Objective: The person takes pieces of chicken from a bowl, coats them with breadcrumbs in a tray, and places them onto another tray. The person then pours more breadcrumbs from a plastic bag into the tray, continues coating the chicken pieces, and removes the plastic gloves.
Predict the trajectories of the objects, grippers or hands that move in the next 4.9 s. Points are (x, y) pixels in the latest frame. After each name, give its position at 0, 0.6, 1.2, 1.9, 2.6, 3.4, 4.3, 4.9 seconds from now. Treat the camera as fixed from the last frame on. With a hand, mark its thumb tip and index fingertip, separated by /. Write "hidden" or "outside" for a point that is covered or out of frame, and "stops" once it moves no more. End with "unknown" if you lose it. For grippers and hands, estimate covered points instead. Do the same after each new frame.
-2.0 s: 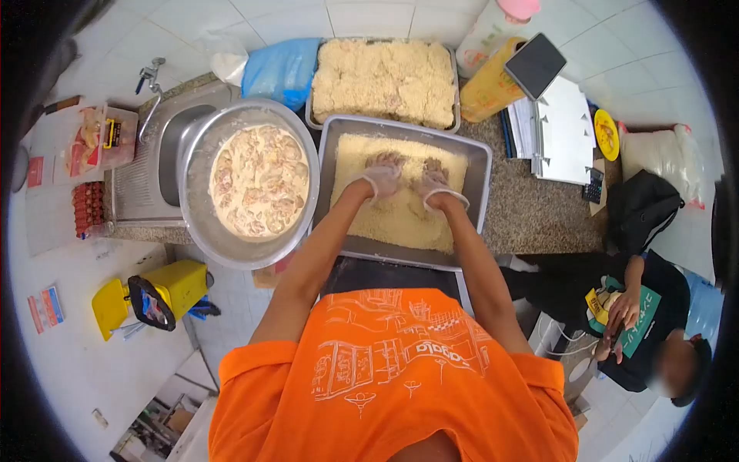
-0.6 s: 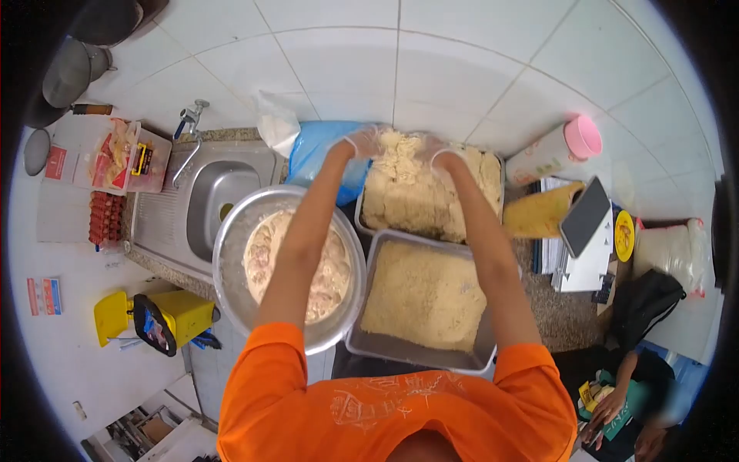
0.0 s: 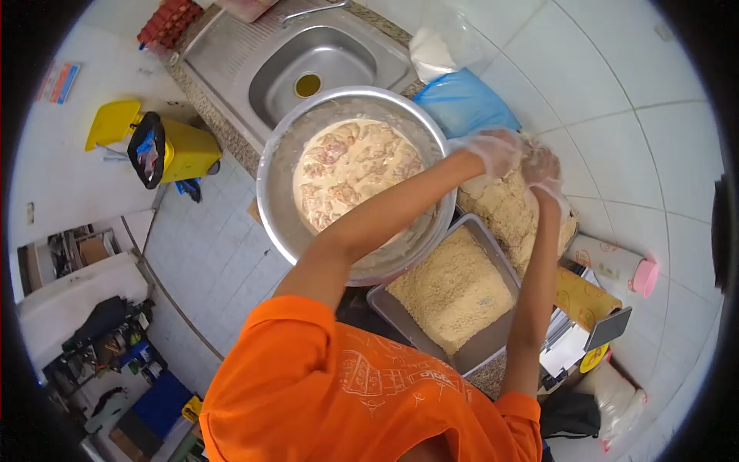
chicken piece: hidden (325, 146) (308, 144) (456, 275) (455, 275) (466, 269) (438, 248) (437, 252)
chicken piece: hidden (375, 137) (385, 135) (481, 302) (475, 300) (477, 308) (455, 275) (458, 277)
left hand: (501, 157)/(502, 156) (320, 143)/(319, 135) (303, 145)/(299, 146) (463, 268)/(475, 257) (463, 293)/(480, 277) (443, 295)/(455, 292) (434, 273)/(435, 263) (439, 268)/(437, 250)
right hand: (529, 149)/(530, 141) (367, 144)/(368, 136) (383, 142)/(396, 131) (496, 303)/(507, 298) (465, 299)/(488, 291) (466, 326)/(469, 322) (455, 267)/(460, 265) (452, 275)/(467, 260)

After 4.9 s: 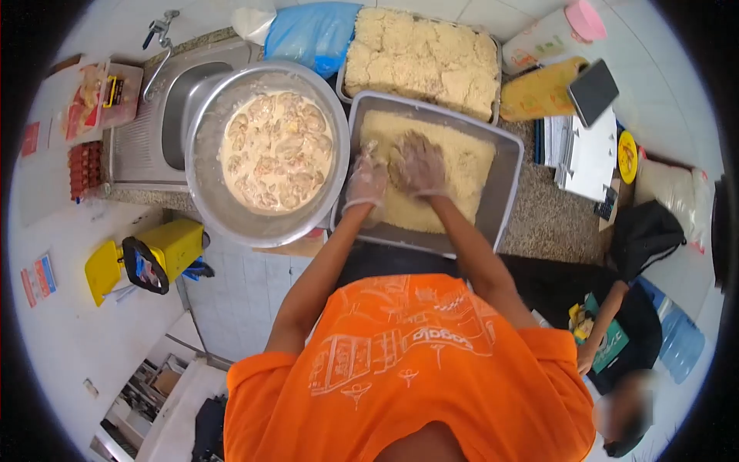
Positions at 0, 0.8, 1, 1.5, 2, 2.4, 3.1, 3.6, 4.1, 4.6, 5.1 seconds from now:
chicken piece: (372, 152) (369, 161) (368, 160) (367, 159) (372, 165) (398, 176) (435, 178) (421, 152) (445, 167) (454, 161) (455, 36)
chicken piece: (410, 159) (448, 142) (426, 47) (409, 31) hidden hidden hidden hidden hidden hidden hidden
left hand: (379, 162)/(368, 150) (374, 175)/(374, 161) (376, 169)/(374, 154) (376, 165)/(369, 151) (396, 188)/(387, 176) (415, 202)/(403, 197) (436, 216)/(425, 215) (395, 185)/(382, 168) (392, 178)/(384, 164) (398, 175)/(393, 146) (398, 174)/(384, 155)
right hand: (399, 160)/(402, 138) (450, 146)/(453, 123) (429, 48)/(439, 42) (407, 20)/(414, 8) (452, 163)/(463, 144) (455, 182)/(460, 159) (444, 213)/(446, 207) (407, 162)/(413, 154) (435, 171)/(439, 150) (463, 174)/(463, 144) (444, 28)/(450, 17)

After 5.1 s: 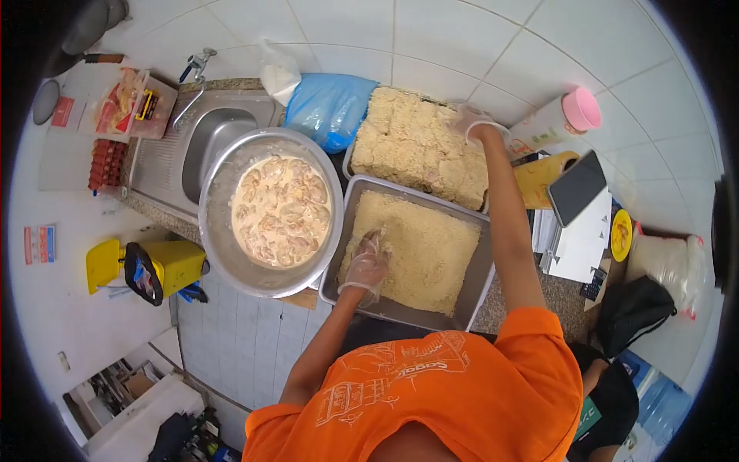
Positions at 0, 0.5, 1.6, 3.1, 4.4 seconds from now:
chicken piece: hidden hidden (260, 227) (402, 241) (401, 245)
chicken piece: hidden hidden (300, 200) (427, 244) (426, 262)
left hand: (385, 253)/(375, 234) (396, 220)/(414, 215) (259, 226)/(259, 223) (408, 264)/(402, 258) (387, 248)/(390, 235)
right hand: (447, 115)/(456, 102) (419, 238)/(428, 225) (299, 199)/(296, 188) (435, 262)/(445, 260) (452, 263)/(453, 254)

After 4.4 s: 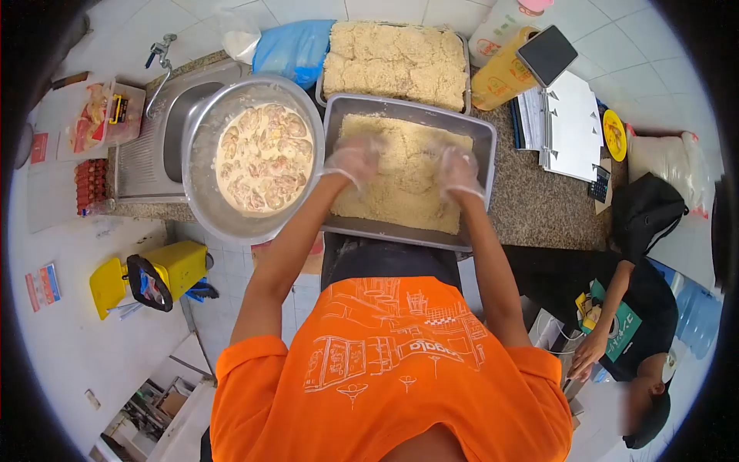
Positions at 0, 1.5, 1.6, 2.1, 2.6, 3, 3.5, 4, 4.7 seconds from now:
chicken piece: (390, 156) (381, 164) (381, 167) (405, 165) (404, 50) (402, 52) (414, 18) hidden hidden
chicken piece: (420, 167) (429, 176) (428, 182) (433, 175) (440, 40) (438, 45) (444, 45) hidden hidden
left hand: (376, 160)/(377, 151) (371, 168)/(372, 160) (366, 173)/(371, 161) (395, 172)/(404, 150) (395, 61)/(403, 50) (396, 66)/(398, 46) (420, 19)/outside (280, 124)/(275, 105) (227, 149)/(224, 145)
right hand: (447, 161)/(446, 154) (434, 184)/(441, 170) (433, 191)/(440, 174) (447, 179)/(445, 163) (443, 39)/(442, 31) (435, 44)/(437, 42) (447, 37)/(457, 41) (455, 39)/(464, 37) (245, 120)/(245, 111)

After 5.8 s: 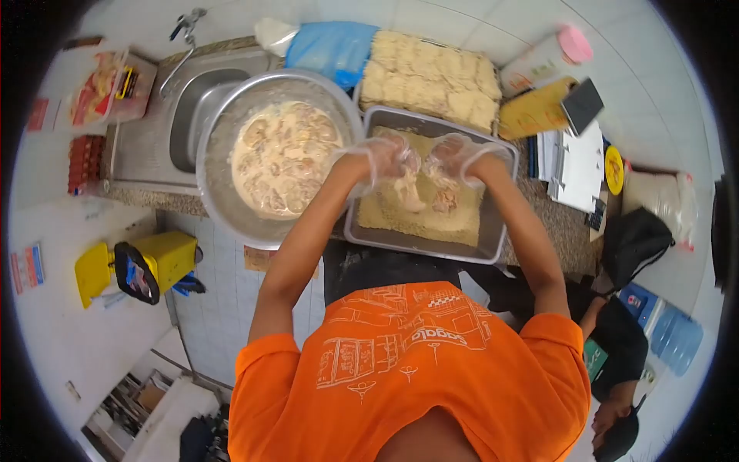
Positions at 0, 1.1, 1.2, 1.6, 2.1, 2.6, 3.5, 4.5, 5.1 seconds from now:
chicken piece: (408, 187) (417, 172) (420, 165) (412, 162) (407, 180) (414, 168) (432, 175) (423, 168) (408, 173)
chicken piece: (443, 191) (456, 181) (458, 173) (434, 166) (426, 192) (457, 178) (457, 183) (457, 173) (458, 185)
left hand: (395, 167)/(404, 157) (427, 187)/(432, 162) (427, 178)/(433, 153) (411, 178)/(418, 156) (410, 220)/(401, 210) (428, 186)/(435, 159) (408, 173)/(412, 154) (435, 178)/(439, 155) (417, 183)/(416, 167)
right hand: (438, 163)/(436, 150) (442, 185)/(455, 167) (443, 177)/(454, 158) (441, 170)/(441, 163) (423, 202)/(422, 205) (448, 181)/(450, 162) (480, 181)/(474, 174) (441, 174)/(450, 159) (455, 187)/(457, 174)

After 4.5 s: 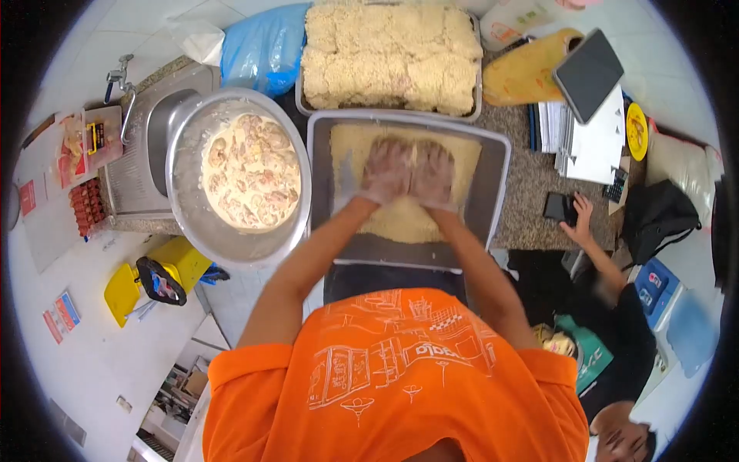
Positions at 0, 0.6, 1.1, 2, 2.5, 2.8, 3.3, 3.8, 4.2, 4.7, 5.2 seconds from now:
chicken piece: (390, 159) (371, 171) (391, 219) (317, 47) hidden hidden hidden hidden hidden hidden hidden
chicken piece: (430, 163) (437, 171) (435, 226) (339, 46) hidden hidden hidden hidden hidden hidden hidden
chicken piece: hidden hidden hidden hidden hidden hidden (212, 180) (191, 198) (194, 198) (177, 210) (366, 196)
chicken piece: hidden hidden hidden hidden hidden hidden (223, 173) (223, 158) (227, 167) (220, 143) (395, 189)
left hand: (406, 168)/(408, 141) (380, 183)/(380, 161) (376, 220)/(383, 208) (314, 50)/(325, 27) (279, 94)/(285, 88) (210, 193)/(205, 187) (208, 181)/(209, 175) (190, 206)/(187, 196) (195, 202)/(191, 195) (178, 220)/(176, 207) (351, 180)/(356, 146)
right hand: (409, 167)/(420, 146) (433, 175)/(436, 157) (442, 228)/(443, 209) (337, 46)/(348, 26) (293, 64)/(302, 54) (222, 169)/(216, 165) (228, 179)/(223, 175) (222, 160)/(223, 143) (225, 169)/(220, 167) (223, 149)/(229, 123) (407, 172)/(398, 144)

